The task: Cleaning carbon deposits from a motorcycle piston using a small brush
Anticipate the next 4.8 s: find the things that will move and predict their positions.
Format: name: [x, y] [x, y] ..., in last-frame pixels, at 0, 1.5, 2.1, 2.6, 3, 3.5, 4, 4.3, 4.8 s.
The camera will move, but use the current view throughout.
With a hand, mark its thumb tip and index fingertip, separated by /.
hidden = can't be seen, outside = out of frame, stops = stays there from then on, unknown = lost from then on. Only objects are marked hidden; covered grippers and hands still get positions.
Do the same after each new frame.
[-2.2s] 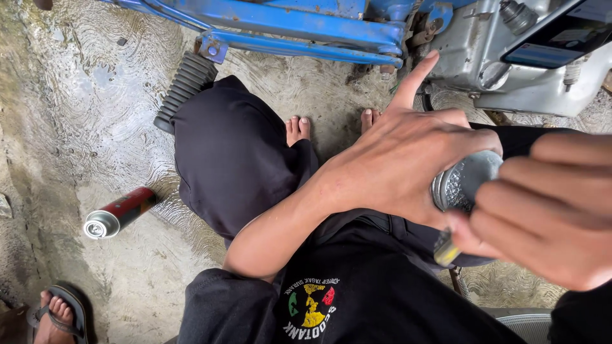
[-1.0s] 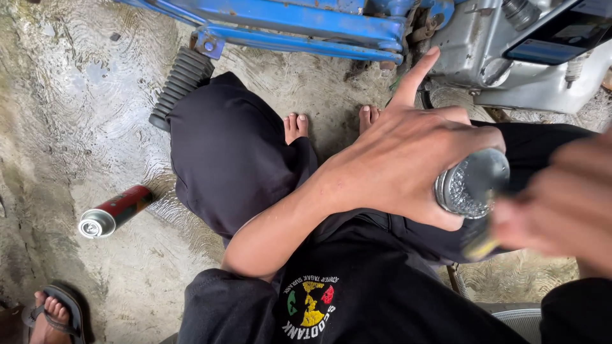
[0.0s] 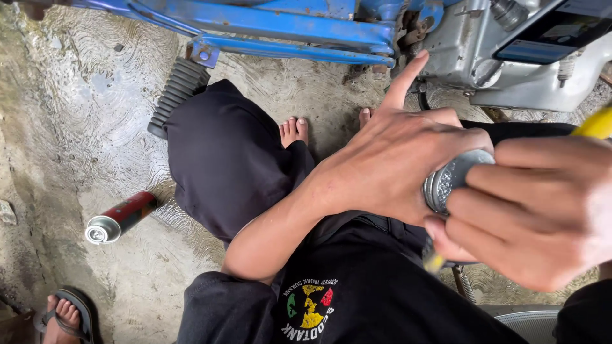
round metal piston: [454, 180] [465, 193] [459, 204] [465, 199] [428, 213] [442, 214] [458, 212] [439, 235] [448, 230]
small yellow-handled wire brush: [434, 256] [456, 194] [447, 210] [446, 199] [442, 250] [445, 242] [484, 263] [450, 275] [471, 226]
left hand: [459, 225]/[480, 155] [448, 213]/[444, 185] [447, 204]/[444, 173] [456, 223]/[463, 174] [459, 224]/[466, 196] [450, 225]/[470, 188] [441, 235]/[463, 188] [442, 251]/[456, 211] [441, 257]/[459, 226]
right hand: [434, 235]/[501, 221] [452, 170]/[519, 164] [433, 170]/[510, 160] [429, 143]/[501, 145] [432, 208]/[502, 191] [450, 208]/[515, 195] [479, 217]/[537, 211] [432, 237]/[503, 226] [461, 208]/[535, 189]

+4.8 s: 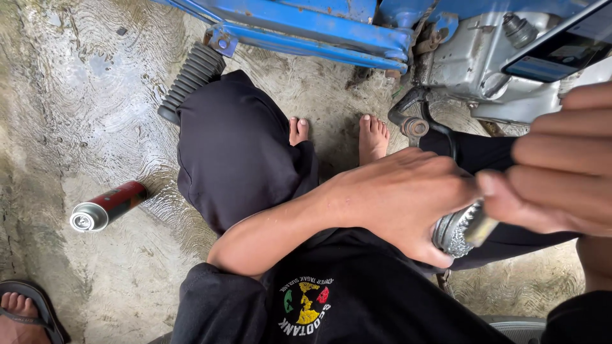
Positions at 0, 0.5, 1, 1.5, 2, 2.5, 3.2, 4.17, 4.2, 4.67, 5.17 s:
round metal piston: [455, 232] [448, 232] [441, 230] [441, 227] [444, 226] [441, 229] [448, 233] [467, 179] [468, 179] [459, 171] [463, 167]
small yellow-handled wire brush: [481, 227] [466, 253] [463, 269] [455, 281] [463, 271] [451, 278] [470, 262] [458, 251] [461, 246] [456, 233] [475, 220]
left hand: [447, 258]/[466, 229] [447, 256]/[455, 223] [445, 255]/[448, 222] [448, 255]/[444, 222] [444, 252]/[442, 220] [451, 253]/[443, 220] [455, 266]/[462, 218] [494, 185]/[489, 131] [495, 184]/[490, 130] [485, 175]/[476, 124] [486, 192]/[477, 123]
right hand: [474, 210]/[543, 196] [461, 215]/[519, 207] [458, 228]/[525, 217] [444, 235]/[509, 234] [452, 232]/[517, 223] [441, 247]/[502, 237] [459, 239]/[529, 231] [498, 203]/[537, 225] [503, 199]/[540, 220] [501, 189]/[548, 216] unknown

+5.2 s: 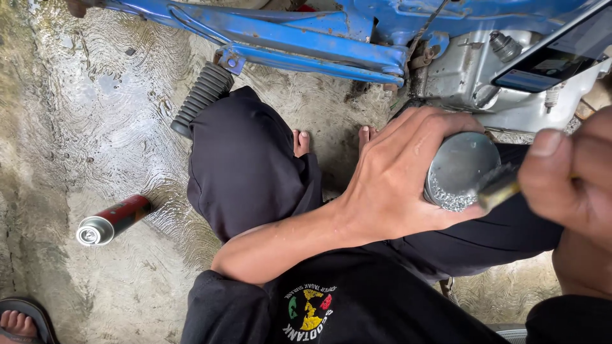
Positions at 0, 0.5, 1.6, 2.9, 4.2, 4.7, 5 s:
round metal piston: [462, 170] [472, 168] [462, 175] [469, 189] [477, 223] [473, 226] [474, 218]
small yellow-handled wire brush: [476, 220] [494, 207] [502, 188] [511, 235] [519, 260] [513, 270] [493, 284]
left hand: [485, 193]/[473, 129] [494, 211]/[481, 123] [490, 195]/[477, 131] [500, 225]/[496, 154] [494, 254]/[508, 192] [488, 259]/[506, 197] [485, 246]/[506, 190]

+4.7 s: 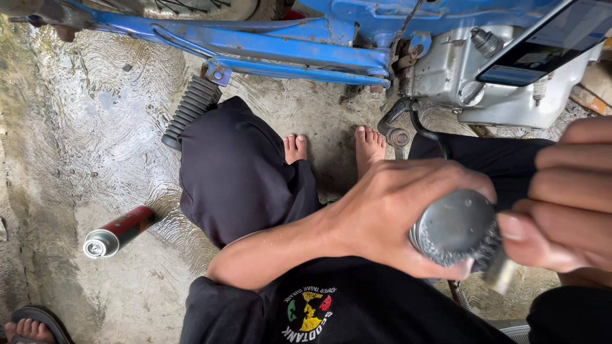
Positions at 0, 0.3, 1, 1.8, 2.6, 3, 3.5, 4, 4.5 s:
small yellow-handled wire brush: [498, 269] [477, 284] [497, 252] [491, 252] [500, 238] [482, 266] [478, 272] [502, 233] [518, 235]
left hand: [471, 258]/[484, 196] [469, 245]/[483, 189] [476, 249]/[486, 191] [474, 249]/[485, 190] [480, 246]/[487, 189] [476, 248]/[482, 190] [480, 242]/[484, 186] [476, 244]/[485, 188] [482, 259]/[488, 193]
right hand: [501, 217]/[536, 215] [485, 238]/[525, 234] [499, 210]/[541, 210] [500, 209]/[540, 209] [505, 198]/[548, 201] [484, 229]/[541, 229] [492, 235]/[544, 238] [512, 188]/[563, 198] [525, 201]/[557, 202]

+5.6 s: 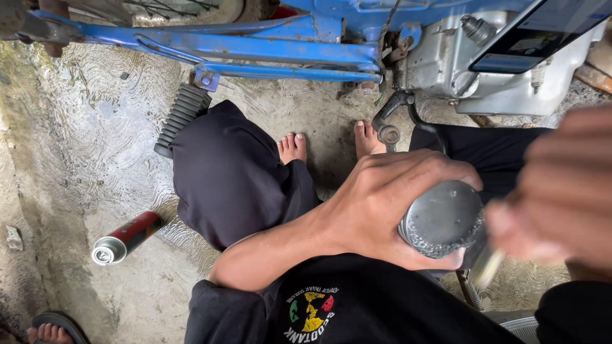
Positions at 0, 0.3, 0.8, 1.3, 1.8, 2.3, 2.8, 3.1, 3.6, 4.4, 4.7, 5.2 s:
small yellow-handled wire brush: [486, 265] [480, 269] [478, 277] [485, 277] [483, 268] [477, 285] [481, 271] [473, 277] [501, 240] [478, 273] [471, 280] [481, 254]
left hand: [471, 245]/[474, 185] [474, 254]/[473, 191] [475, 248]/[477, 188] [476, 252]/[474, 186] [474, 244]/[474, 185] [477, 247]/[475, 185] [478, 251]/[477, 187] [478, 251]/[479, 187] [479, 256]/[477, 189] [478, 254]/[476, 188] [479, 246]/[477, 188] [471, 243]/[471, 183]
right hand: [499, 213]/[539, 208] [491, 219]/[544, 218] [489, 234]/[545, 223] [490, 226]/[542, 220] [485, 214]/[542, 212] [485, 238]/[538, 230] [493, 229]/[541, 221] [489, 238]/[549, 230] [511, 228]/[538, 226] [483, 230]/[539, 226] [478, 239]/[528, 228] [483, 207]/[543, 209]

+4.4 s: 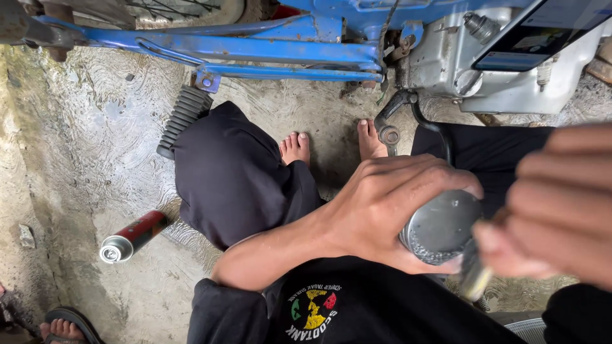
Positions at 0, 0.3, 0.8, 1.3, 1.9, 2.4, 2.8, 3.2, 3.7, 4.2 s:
round metal piston: [443, 226] [442, 225] [439, 219] [442, 227] [439, 209] [438, 222] [440, 229] [435, 230] [438, 227] [437, 216]
small yellow-handled wire brush: [475, 277] [467, 284] [478, 258] [507, 246] [489, 294] [480, 267] [496, 255] [481, 273] [481, 279] [465, 288]
left hand: [475, 258]/[472, 192] [476, 250]/[473, 191] [467, 247]/[467, 187] [475, 256]/[471, 189] [466, 233]/[466, 177] [469, 253]/[470, 191] [468, 258]/[469, 192] [468, 255]/[468, 193] [471, 255]/[471, 191] [469, 245]/[467, 184]
right hand: [479, 234]/[538, 229] [474, 243]/[526, 231] [479, 210]/[542, 212] [508, 217]/[558, 219] [486, 244]/[531, 232] [485, 216]/[541, 207] [490, 213]/[541, 208] [488, 221]/[545, 210] [489, 229]/[544, 215] [471, 249]/[523, 228]

